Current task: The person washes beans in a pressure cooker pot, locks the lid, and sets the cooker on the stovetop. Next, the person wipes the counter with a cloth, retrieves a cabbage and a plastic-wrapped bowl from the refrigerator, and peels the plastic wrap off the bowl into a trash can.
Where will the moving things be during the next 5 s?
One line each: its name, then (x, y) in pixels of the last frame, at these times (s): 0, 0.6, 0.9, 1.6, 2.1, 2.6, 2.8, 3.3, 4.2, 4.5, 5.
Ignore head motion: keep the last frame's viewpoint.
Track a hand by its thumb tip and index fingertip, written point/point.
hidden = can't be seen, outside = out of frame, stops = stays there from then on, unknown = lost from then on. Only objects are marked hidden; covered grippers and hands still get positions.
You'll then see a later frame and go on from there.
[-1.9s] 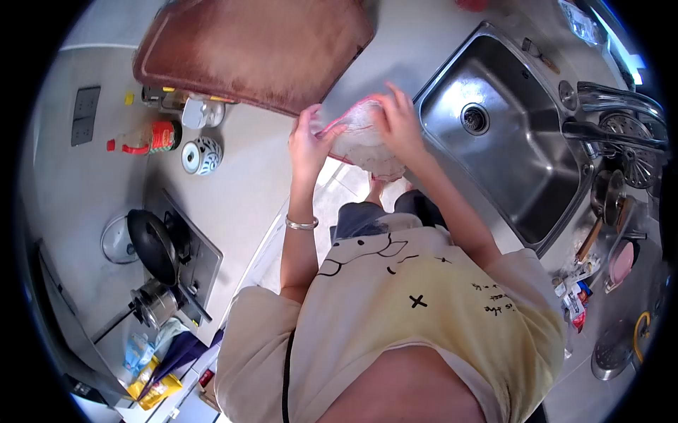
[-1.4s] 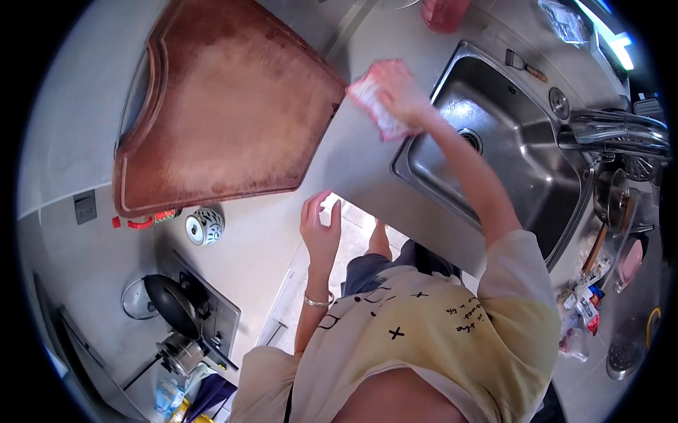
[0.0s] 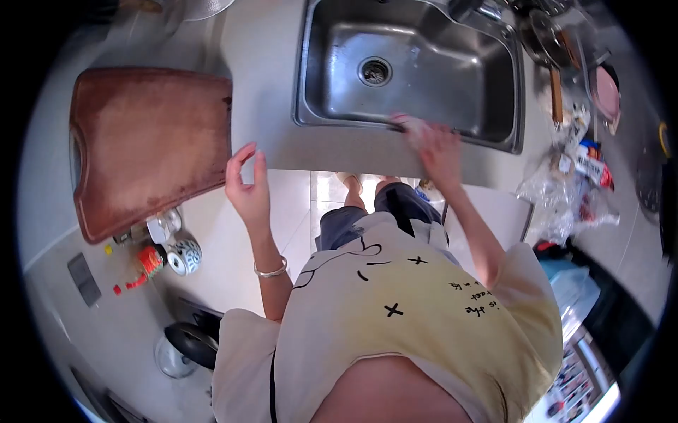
pink and white cloth: (413, 128) (396, 87) hidden hidden hidden hidden hidden hidden hidden hidden hidden
left hand: (259, 156)/(253, 149) (269, 299)/(263, 297) (298, 381)/(295, 380) outside outside outside outside outside outside outside outside
right hand: (422, 149)/(423, 130) (394, 91)/(398, 85) (264, 279)/(263, 275) (318, 416)/(317, 414) outside outside outside outside outside outside outside

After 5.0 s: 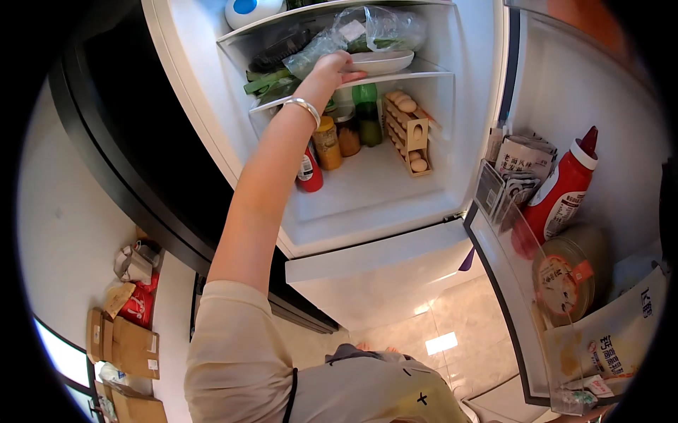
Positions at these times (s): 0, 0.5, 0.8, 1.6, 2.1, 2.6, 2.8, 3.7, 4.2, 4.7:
white refrigerator door: (577, 211) (569, 206) (566, 219) (562, 187) stops
floral bowl of stew: (378, 61) (380, 58) (390, 62) (360, 82) (333, 107) (353, 196) (356, 217) (349, 214) stops
clear plastic wrap: hidden hidden hidden (365, 72) (340, 102) (356, 197) (357, 217) (350, 215) stops
plastic bag of green stalks: (366, 35) (365, 37) (363, 40) (356, 50) (343, 60) (374, 76) (387, 84) (438, 87) (402, 68) (384, 28)
left hand: (350, 58)/(348, 58) (355, 48)/(351, 48) (352, 43)/(355, 45) (310, 77)/(318, 80) (281, 110)/(293, 110) (308, 212)/(318, 190) (319, 232)/(324, 212) (325, 232)/(317, 214) stops
right hand: (601, 401)/(607, 390) (599, 396)/(607, 386) (597, 403)/(606, 394) (471, 369)/(516, 352) (387, 72)/(417, 44) (435, 98)/(430, 98) (443, 119)/(437, 118) (458, 153)/(452, 147) (440, 110)/(440, 106) (400, 32)/(409, 30)

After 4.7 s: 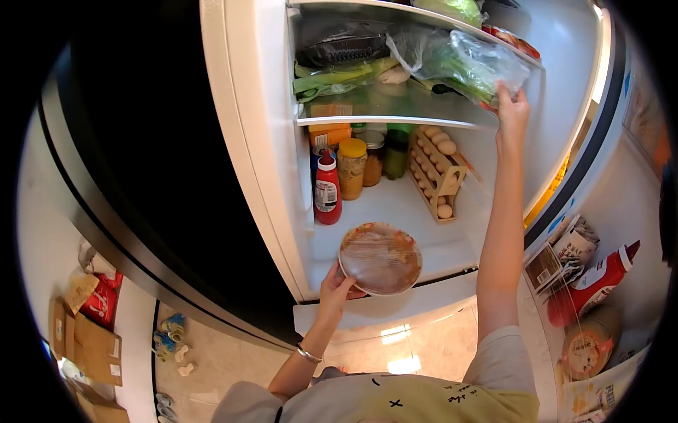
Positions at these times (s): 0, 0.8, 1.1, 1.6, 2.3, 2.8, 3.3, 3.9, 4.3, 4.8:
plastic bag of green stalks: (466, 66) (459, 71) (506, 82) stops
wrapped green cabbage: (450, 10) (450, 10) (450, 10) (445, 3) outside outside outside outside outside (423, 89)
left hand: (354, 278)/(344, 258) (356, 277)/(347, 261) (357, 279)/(342, 264) (346, 303)/(340, 291) (359, 312)/(356, 303) (510, 81)/(483, 21) outside outside outside (290, 95)/(375, 50)
right hand: (496, 82)/(499, 81) (499, 105)/(521, 88) (511, 55)/(519, 43) (441, 10)/outside outside outside outside outside outside outside

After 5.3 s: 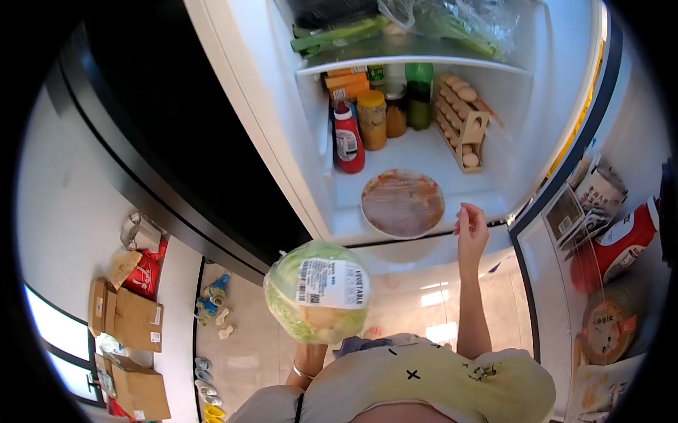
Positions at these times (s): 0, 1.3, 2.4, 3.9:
white refrigerator door: (609, 227) (609, 227) (609, 227) (570, 331)
floral bowl of stew: (403, 204) (402, 205) (472, 399) (572, 408)
clear plastic wrap: (403, 204) (402, 205) (472, 399) (572, 408)
right hand: (466, 209)/(464, 206) (426, 229)/(430, 212) outside/(484, 413) outside/(569, 418)

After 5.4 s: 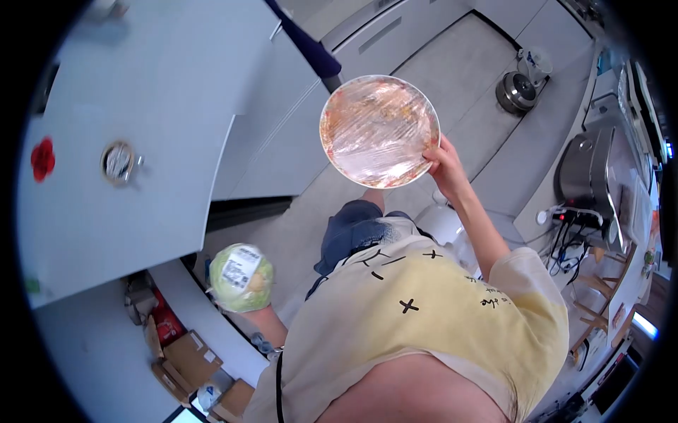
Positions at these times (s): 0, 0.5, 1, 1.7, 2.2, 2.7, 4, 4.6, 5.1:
floral bowl of stew: (379, 131) (481, 43) (537, 13) outside outside outside outside outside outside
clear plastic wrap: (379, 131) (481, 43) (537, 13) outside outside outside outside outside outside
wrapped green cabbage: (242, 277) (383, 23) outside outside outside outside outside stops
left hand: (210, 296)/(217, 262) outside/(370, 9) outside outside outside outside unknown
right hand: (427, 151)/(419, 130) (505, 67)/(504, 60) (551, 26)/(552, 27) outside outside outside unknown

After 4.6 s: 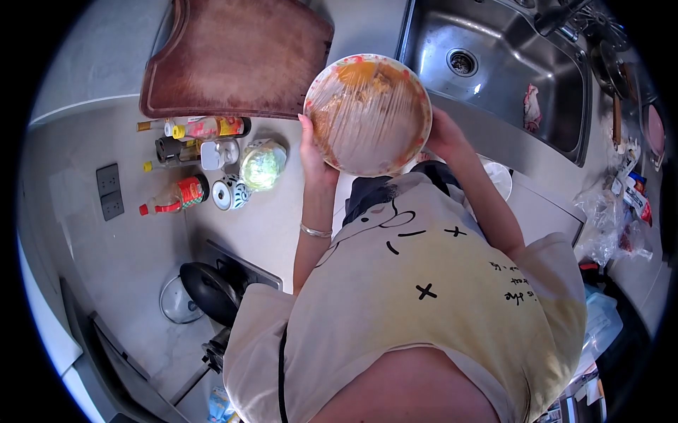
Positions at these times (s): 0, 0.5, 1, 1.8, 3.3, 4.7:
floral bowl of stew: (368, 115) (353, 105) (356, 103) (365, 90) (404, 82) (510, 173)
clear plastic wrap: (368, 115) (353, 105) (356, 103) (365, 90) (346, 82) (490, 136)
right hand: (421, 100)/(407, 101) (406, 107)/(391, 100) (420, 96)/(401, 97) (419, 108)/(411, 115) (468, 87)/(467, 78) (540, 208)/(525, 185)

